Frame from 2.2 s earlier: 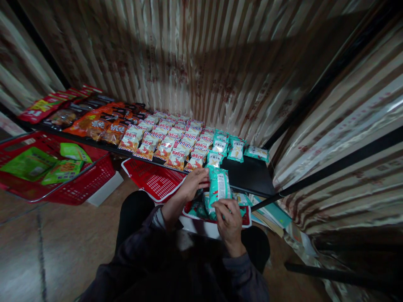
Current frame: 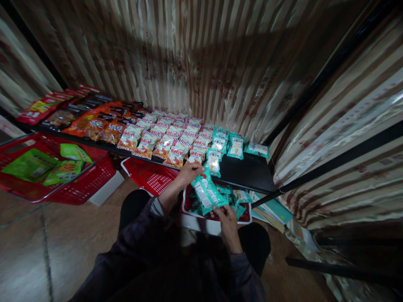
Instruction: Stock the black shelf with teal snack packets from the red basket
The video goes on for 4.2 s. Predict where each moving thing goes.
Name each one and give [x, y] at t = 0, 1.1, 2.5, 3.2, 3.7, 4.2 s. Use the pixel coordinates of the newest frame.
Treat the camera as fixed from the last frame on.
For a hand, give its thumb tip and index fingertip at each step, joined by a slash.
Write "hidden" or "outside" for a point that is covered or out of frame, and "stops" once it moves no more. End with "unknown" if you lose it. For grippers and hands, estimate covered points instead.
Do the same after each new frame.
teal snack packet: [208, 193] [210, 194] [234, 187] [239, 165] [238, 152] [235, 153]
left hand: [208, 170]/[204, 174] [203, 176]/[202, 178] [228, 198]/[225, 185] [232, 173]/[230, 165] [231, 161]/[228, 153] [231, 161]/[226, 155]
right hand: [214, 206]/[216, 210] [207, 211]/[218, 193] [238, 195]/[234, 193] [242, 172]/[241, 169] [240, 160]/[239, 157] [237, 162]/[237, 160]

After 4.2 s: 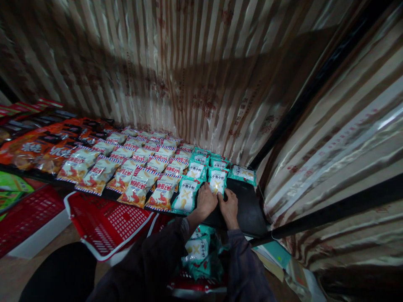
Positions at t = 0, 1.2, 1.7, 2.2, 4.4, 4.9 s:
teal snack packet: [217, 182] [218, 177] [218, 178] [219, 179] [212, 195] [212, 195]
teal snack packet: hidden hidden hidden hidden [180, 249] [180, 259]
left hand: [212, 193]/[207, 183] [214, 188]/[209, 174] [214, 189]/[209, 177] [215, 192]/[210, 179] unknown

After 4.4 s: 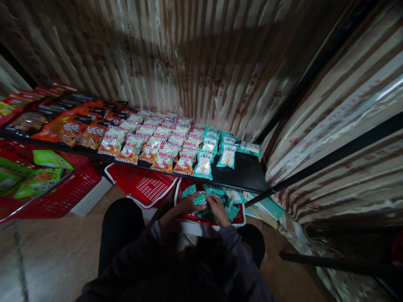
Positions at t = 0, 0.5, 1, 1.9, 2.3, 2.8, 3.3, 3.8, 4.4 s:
teal snack packet: [201, 200] [203, 203] [209, 204] [212, 200] [209, 194] [206, 181] [213, 181] [217, 179] [220, 176]
right hand: [206, 194]/[206, 203] [209, 192]/[208, 194] [216, 187]/[216, 189] [224, 183]/[223, 186] [225, 186]/[219, 186] [216, 193]/[217, 189] [220, 192]/[222, 189] [224, 192]/[225, 188] [227, 197]/[229, 187]

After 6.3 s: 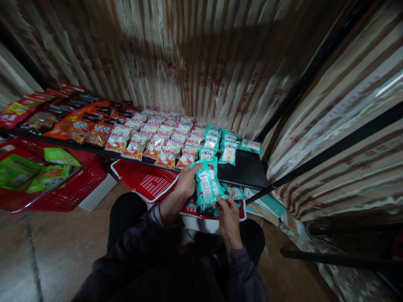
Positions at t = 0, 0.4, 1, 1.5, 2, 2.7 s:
teal snack packet: [207, 182] [207, 184] [207, 186] [209, 188] [211, 190] hidden
left hand: [204, 163]/[202, 164] [203, 164]/[201, 165] [204, 166]/[201, 166] [209, 168]/[206, 168] [209, 168]/[211, 170] [213, 169]/[217, 175]
right hand: [218, 197]/[222, 201] [224, 199]/[222, 203] [225, 198]/[225, 198] [225, 199]/[222, 189] [214, 199]/[221, 184] unknown

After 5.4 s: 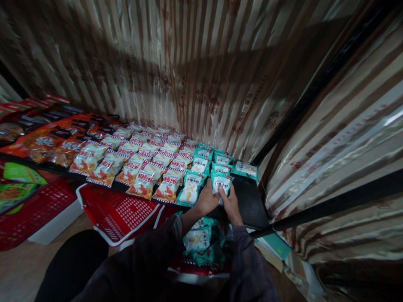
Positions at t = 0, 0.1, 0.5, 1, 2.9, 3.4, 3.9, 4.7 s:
teal snack packet: [197, 239] [197, 239] [197, 239] [197, 239] [192, 240] [191, 235] [189, 241] [183, 253]
right hand: [220, 188]/[224, 180] [219, 187]/[223, 181] [219, 187]/[222, 180] [217, 187]/[223, 180] [203, 237]/[203, 229] [198, 238]/[199, 229] [202, 241]/[210, 230] [186, 262]/[205, 232]

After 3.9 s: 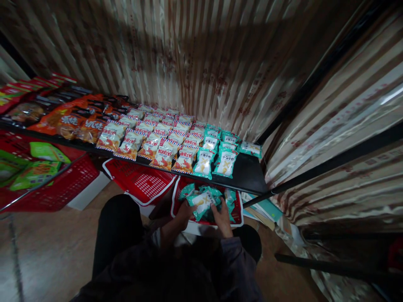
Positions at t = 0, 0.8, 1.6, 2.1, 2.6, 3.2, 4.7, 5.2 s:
teal snack packet: [201, 204] [203, 204] [199, 203] [197, 207] [207, 199] [207, 192] [200, 196] [204, 195]
right hand: [212, 203]/[218, 196] [206, 210]/[217, 193] [203, 214]/[207, 203] [202, 217]/[204, 204] [211, 209]/[213, 199] [211, 208]/[217, 194] [213, 219]/[217, 202] [222, 209]/[221, 203]

